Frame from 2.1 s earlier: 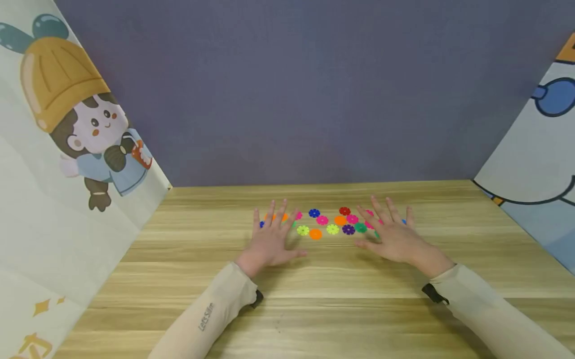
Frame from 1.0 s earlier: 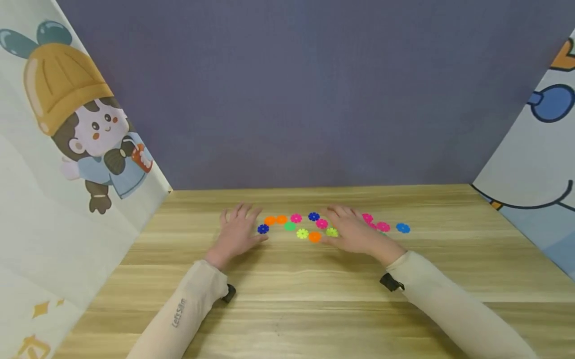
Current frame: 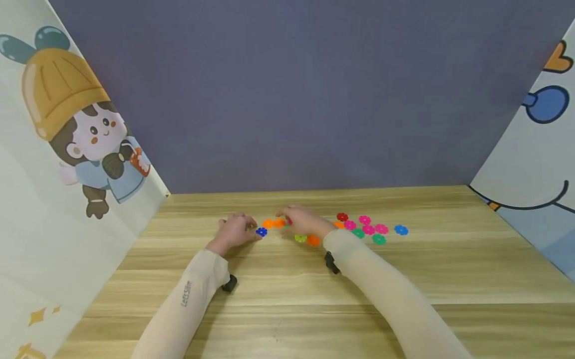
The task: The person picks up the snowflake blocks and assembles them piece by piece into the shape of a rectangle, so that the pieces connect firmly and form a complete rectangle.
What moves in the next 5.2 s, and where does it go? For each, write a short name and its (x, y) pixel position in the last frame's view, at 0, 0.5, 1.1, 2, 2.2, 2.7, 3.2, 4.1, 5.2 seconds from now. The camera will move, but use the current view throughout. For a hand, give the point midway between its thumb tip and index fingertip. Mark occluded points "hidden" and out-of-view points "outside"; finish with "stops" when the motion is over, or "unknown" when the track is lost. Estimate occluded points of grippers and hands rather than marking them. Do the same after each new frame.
dark blue snowflake block: (261, 231) (262, 230) (263, 230) (259, 228) (262, 228) (274, 227) (283, 230) (291, 225) (290, 233)
orange snowflake block: (269, 224) (268, 223) (271, 223) (276, 224) (281, 224) (293, 227) (301, 229) (301, 225) (300, 232)
left hand: (260, 235) (263, 233) (263, 235) (260, 227) (261, 226) (272, 225) (282, 229) (289, 225) (291, 231)
right hand: (279, 225) (270, 221) (272, 226) (279, 223) (282, 222) (296, 224) (305, 227) (307, 225) (305, 232)

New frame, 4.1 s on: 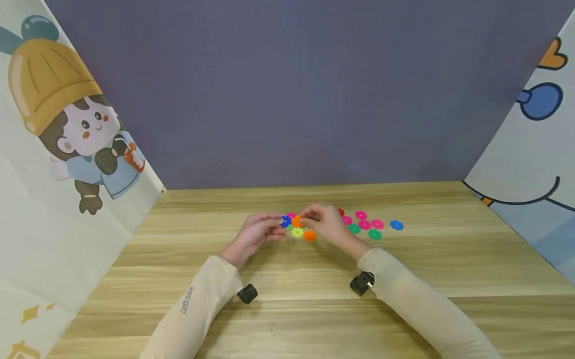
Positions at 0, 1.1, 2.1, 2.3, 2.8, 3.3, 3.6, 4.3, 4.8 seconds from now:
dark blue snowflake block: (286, 221) (287, 228) (269, 228) (263, 228) (254, 228) (254, 229) (253, 228) (256, 229) (258, 228)
orange snowflake block: (296, 221) (296, 228) (278, 227) (273, 227) (265, 226) (264, 226) (264, 227) stops
left hand: (284, 221) (286, 227) (268, 228) (263, 227) (254, 227) (253, 228) (253, 228) (255, 228) (258, 228)
right hand: (302, 221) (300, 228) (292, 223) (290, 223) (282, 220) (278, 221) (279, 223) (280, 225) (284, 223)

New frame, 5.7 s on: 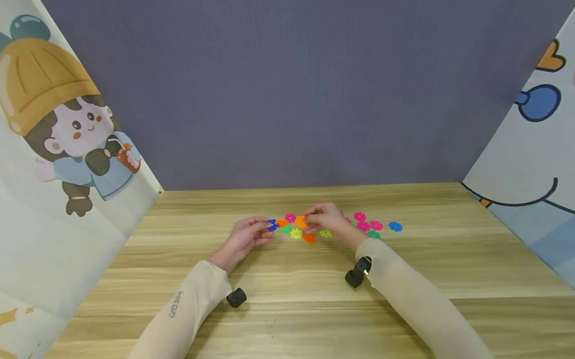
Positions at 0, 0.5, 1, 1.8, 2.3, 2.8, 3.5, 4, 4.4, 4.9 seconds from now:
dark blue snowflake block: (272, 225) (281, 229) (282, 230) (280, 228) (281, 227) (280, 226) (276, 233) (273, 238) (264, 240) (256, 239)
orange snowflake block: (282, 223) (291, 227) (292, 228) (290, 227) (290, 226) (289, 225) (285, 229) (282, 232) (274, 233) (267, 232)
orange snowflake block: (302, 221) (305, 226) (302, 227) (300, 227) (300, 226) (299, 224) (294, 228) (288, 230) (281, 229) (273, 227)
right hand: (306, 219) (311, 223) (307, 225) (305, 225) (305, 222) (304, 222) (300, 225) (293, 225) (285, 224) (285, 219)

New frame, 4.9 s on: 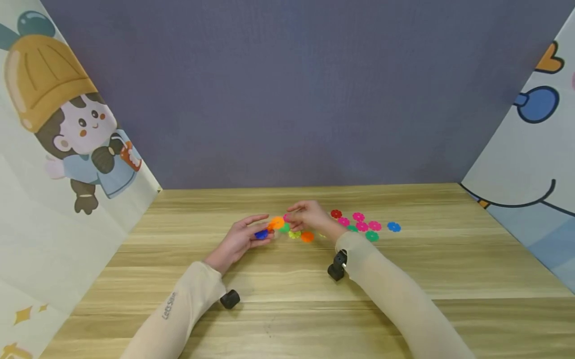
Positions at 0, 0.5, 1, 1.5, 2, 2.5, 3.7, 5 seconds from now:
orange snowflake block: (271, 227) (270, 228) (270, 228) (269, 229) (267, 229) (270, 230) (278, 235) (282, 235)
orange snowflake block: (278, 222) (276, 223) (276, 224) (276, 224) (274, 225) (277, 226) (287, 232) (290, 232)
light green snowflake block: (285, 227) (285, 227) (285, 227) (284, 227) (285, 229) (289, 229) (300, 229) (301, 228)
left hand: (268, 221) (266, 222) (266, 222) (265, 223) (265, 223) (267, 224) (277, 229) (280, 229)
right hand: (289, 215) (286, 225) (284, 229) (285, 230) (288, 233) (291, 227) (304, 227) (305, 230)

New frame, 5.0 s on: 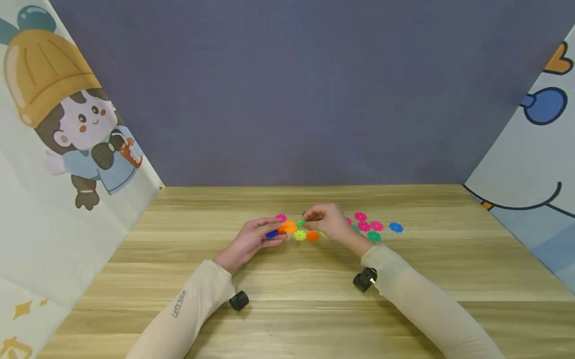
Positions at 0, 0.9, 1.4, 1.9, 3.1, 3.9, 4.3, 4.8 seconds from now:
dark blue snowflake block: (272, 234) (271, 234) (273, 237) (274, 242) (258, 239) stops
orange snowflake block: (282, 230) (280, 229) (283, 231) (283, 235) (264, 230) stops
orange snowflake block: (290, 227) (289, 226) (291, 226) (290, 228) (267, 221) (262, 220) (265, 222) (269, 223)
light green snowflake block: (301, 223) (298, 223) (299, 221) (297, 221) (272, 211) (265, 210) (268, 213) (271, 214)
left hand: (281, 224) (278, 223) (282, 227) (284, 229) (264, 220) (261, 221) (264, 222) (268, 222)
right hand: (305, 225) (304, 226) (305, 222) (302, 221) (288, 213) (279, 225) (284, 228) (288, 221)

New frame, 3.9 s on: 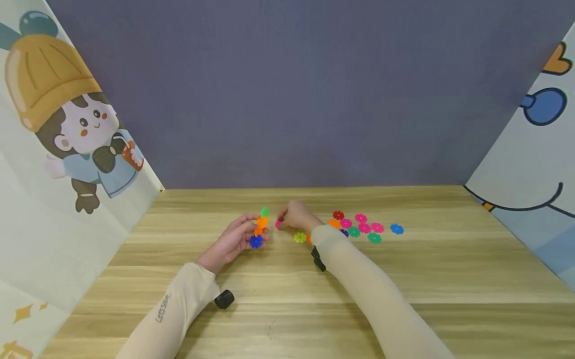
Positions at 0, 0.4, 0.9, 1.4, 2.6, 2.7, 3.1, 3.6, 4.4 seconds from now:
dark blue snowflake block: (256, 241) (257, 243) (259, 245) (259, 247) (267, 256) stops
orange snowflake block: (260, 231) (260, 233) (263, 234) (265, 238) (277, 250) stops
orange snowflake block: (262, 222) (265, 224) (269, 225) (271, 229) (287, 245) (288, 245) (288, 243) (284, 245) (284, 246)
light green snowflake block: (265, 212) (268, 215) (271, 216) (276, 220) (296, 238) stops
pink snowflake block: (279, 224) (284, 225) (287, 223) (292, 224) (307, 231) (307, 232) (305, 232) (300, 231) (300, 232)
left hand: (261, 224) (264, 224) (268, 224) (270, 226) (287, 240) (287, 239) (288, 237) (291, 231) (292, 229)
right hand: (280, 228) (284, 230) (288, 223) (293, 222) (310, 229) (309, 229) (308, 230) (304, 230) (304, 230)

